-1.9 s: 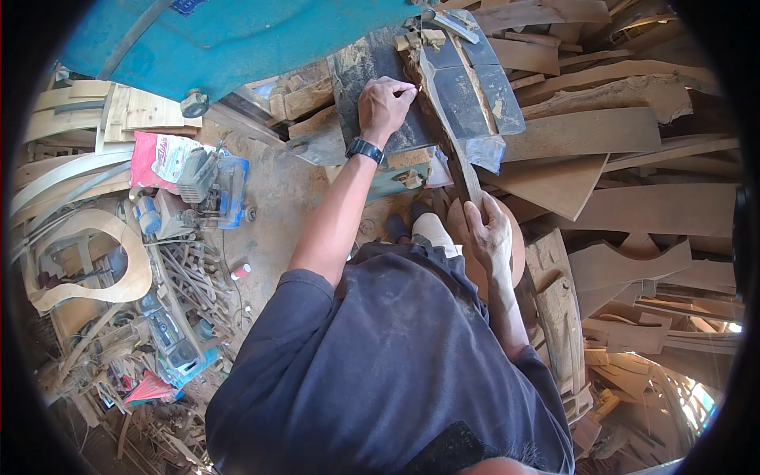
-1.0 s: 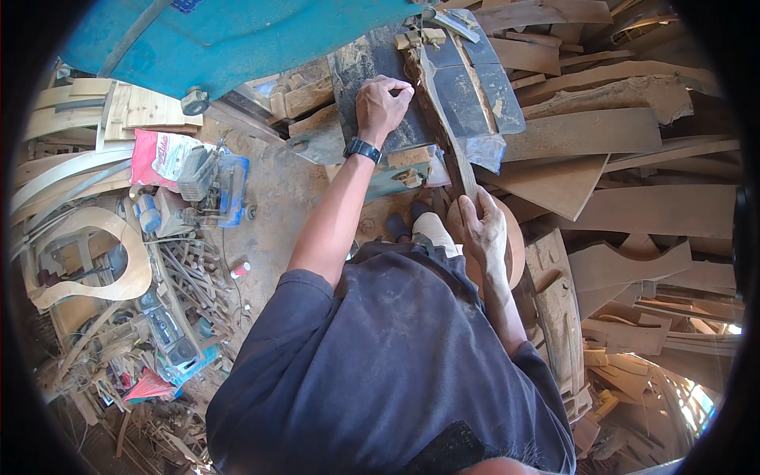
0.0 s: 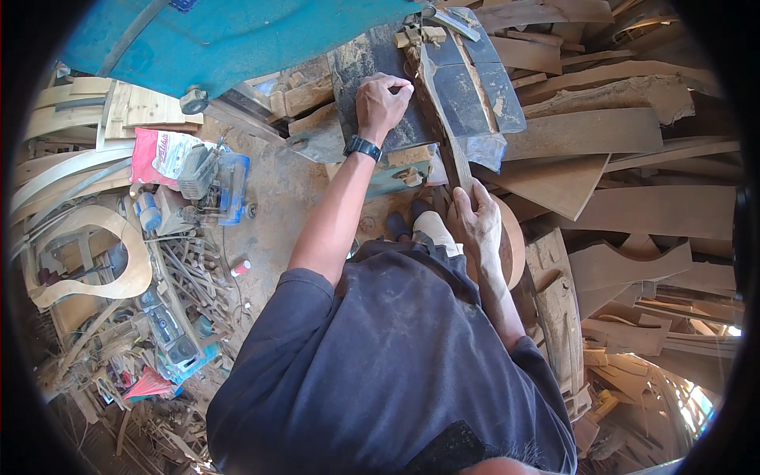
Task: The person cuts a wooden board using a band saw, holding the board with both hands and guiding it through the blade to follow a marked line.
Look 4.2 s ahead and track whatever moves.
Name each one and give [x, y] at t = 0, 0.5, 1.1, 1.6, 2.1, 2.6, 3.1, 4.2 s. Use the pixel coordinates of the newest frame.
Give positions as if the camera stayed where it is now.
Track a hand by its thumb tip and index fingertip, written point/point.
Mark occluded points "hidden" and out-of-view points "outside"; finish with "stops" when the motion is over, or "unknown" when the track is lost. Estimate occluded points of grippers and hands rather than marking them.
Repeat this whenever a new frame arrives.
long rough-edged wooden board: [439, 119] [440, 116] [443, 114] [442, 110] [442, 110] [445, 104] [445, 101] [435, 108]
right hand: [460, 190]/[463, 179] [460, 185]/[463, 176] [468, 181]/[471, 170] [468, 176]/[470, 166] [472, 177]/[476, 164] [488, 173]/[493, 158] [487, 168]/[492, 154] [457, 184]/[462, 164]

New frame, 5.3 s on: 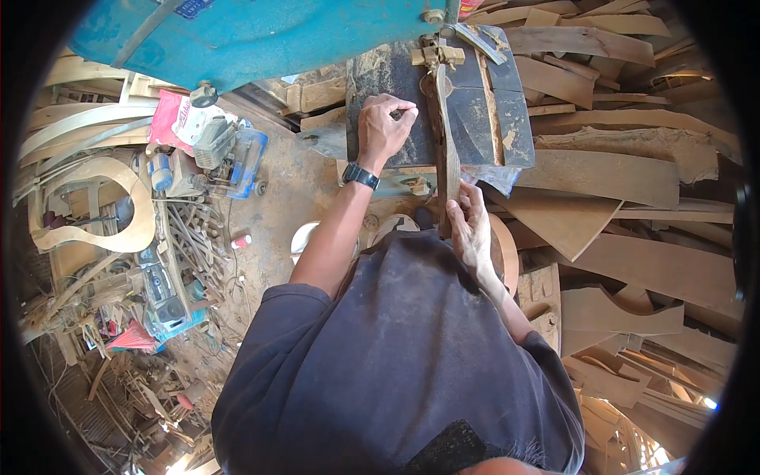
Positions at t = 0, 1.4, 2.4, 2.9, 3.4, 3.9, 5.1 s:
long rough-edged wooden board: [445, 128] [446, 127] [442, 123] [441, 120] [438, 117] stops
left hand: [414, 110]/[411, 106] [450, 234]/[435, 172] [445, 230]/[430, 170] [452, 228]/[431, 165] [445, 223]/[424, 163] [446, 219]/[426, 163] [445, 208]/[424, 156]
right hand: [452, 201]/[457, 183] [452, 189]/[456, 171] [455, 57]/[445, 40] [449, 54]/[445, 37] [448, 50]/[449, 35] [446, 52]/[449, 34] [440, 51]/[444, 30]

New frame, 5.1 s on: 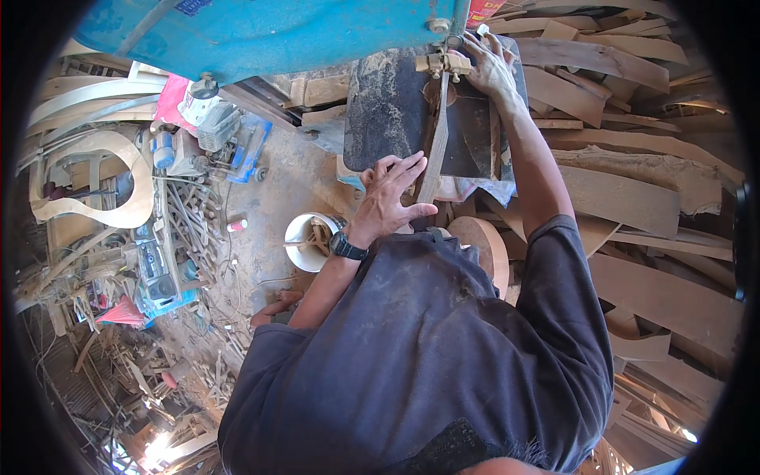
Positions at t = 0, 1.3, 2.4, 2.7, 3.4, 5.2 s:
long rough-edged wooden board: [441, 119] [439, 115] [439, 113] [440, 112] [439, 111] [438, 102]
left hand: [437, 217]/[422, 162] [433, 204]/[419, 153] [435, 198]/[420, 151] [434, 195]/[420, 149] [434, 189]/[419, 144] [435, 171]/[416, 133]
right hand: [450, 57]/[457, 36] [453, 49]/[460, 30] [452, 48]/[460, 29] [452, 46]/[461, 28] [453, 44]/[462, 26] [449, 41]/[464, 26]

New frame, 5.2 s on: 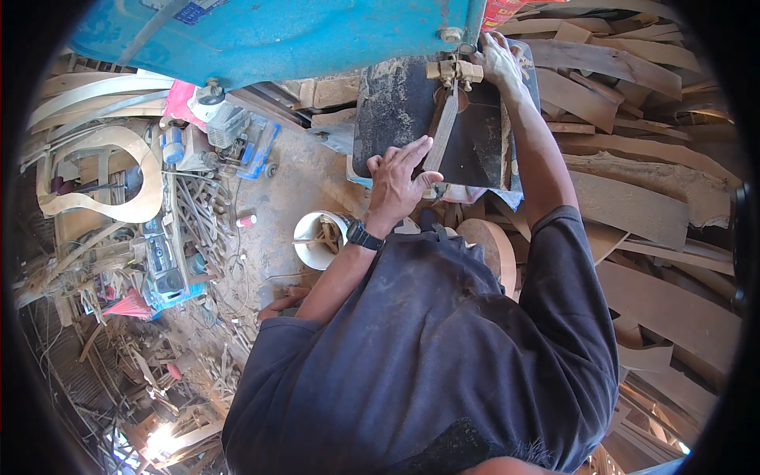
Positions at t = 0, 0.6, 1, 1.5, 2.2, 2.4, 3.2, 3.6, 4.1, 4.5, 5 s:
long rough-edged wooden board: [449, 107] [448, 104] [448, 102] [448, 99] [447, 97] [446, 94] [442, 91] [441, 90] [417, 110] [407, 140] [408, 143]
thin curved wooden strip: hidden hidden hidden hidden hidden hidden hidden [502, 96] [529, 101] [571, 194] [460, 205]
left hand: [445, 179]/[427, 138] [445, 173]/[427, 135] [444, 168]/[426, 134] [441, 162]/[426, 129] [440, 153]/[425, 123] [440, 151]/[425, 121] [441, 140]/[425, 112] [434, 134]/[426, 113] [395, 163]/[391, 150] [377, 208]/[363, 184] [377, 201]/[362, 180]
right hand: [462, 44]/[476, 28] [461, 40]/[475, 27] [462, 39]/[472, 26] [459, 41]/[468, 28] [460, 38]/[471, 25] [461, 36]/[471, 24] [460, 36]/[472, 29] [471, 38]/[477, 25] [538, 86]/[539, 69] [572, 194]/[574, 185] [463, 216]/[463, 212]

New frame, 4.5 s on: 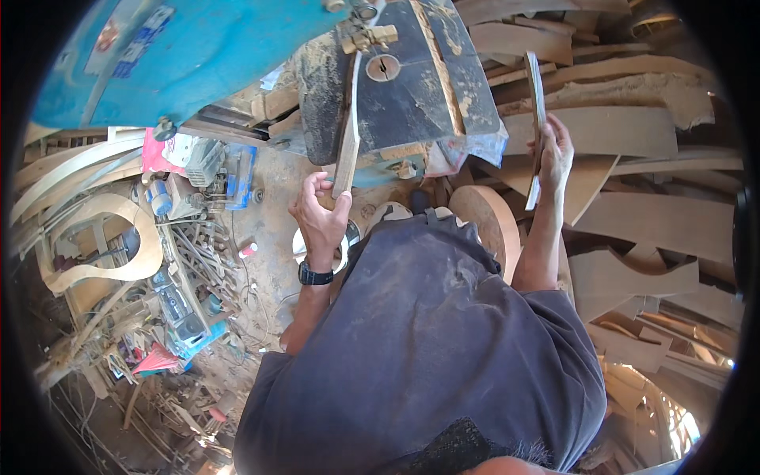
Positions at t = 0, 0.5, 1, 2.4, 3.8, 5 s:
thin curved wooden strip: [539, 125] [440, 174] [422, 191] hidden [242, 237] [192, 219]
left hand: [344, 193]/[325, 174] [341, 186]/[324, 172] [308, 203]/[320, 206] [338, 266]/[334, 262] [265, 267]/[260, 266] [163, 245]/[171, 235]
right hand: [539, 124]/[540, 116] [445, 185]/[445, 181] [416, 192]/[419, 192] [408, 175]/[414, 169] [343, 213]/[348, 212] [214, 212]/[220, 196]

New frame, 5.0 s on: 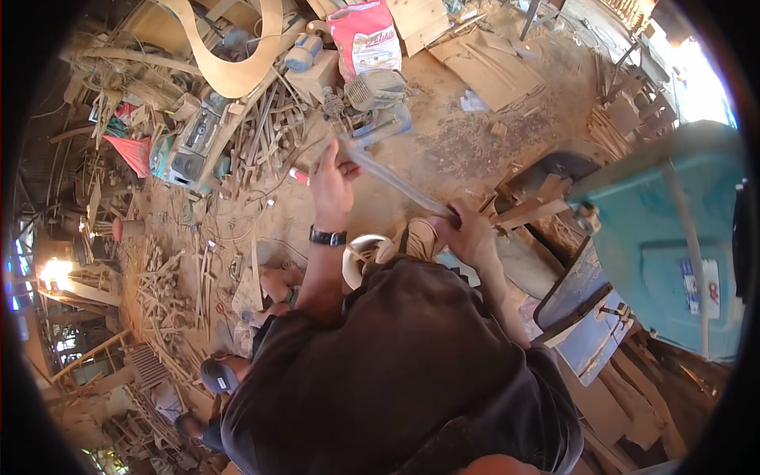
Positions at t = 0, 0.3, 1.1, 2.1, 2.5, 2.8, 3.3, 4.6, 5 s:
thin curved wooden strip: [398, 182] [362, 79] [412, 51] [546, 29] [527, 30] [482, 50] [529, 47] [557, 10] outside
left hand: [329, 143]/[345, 146] [345, 73]/[364, 72] [403, 47]/[403, 45] [536, 36]/[538, 35] [525, 34]/[522, 33] [488, 54]/[480, 54] [532, 49]/[526, 52] [555, 15]/[551, 16] outside/[574, 0]
right hand: [432, 220]/[448, 213] [430, 161]/[442, 154] [434, 67]/[447, 67] [555, 24]/[561, 29] [585, 72]/[584, 76] [611, 53]/[612, 56] [614, 31]/[612, 34] [607, 22]/[607, 26] [610, 37]/[611, 40]

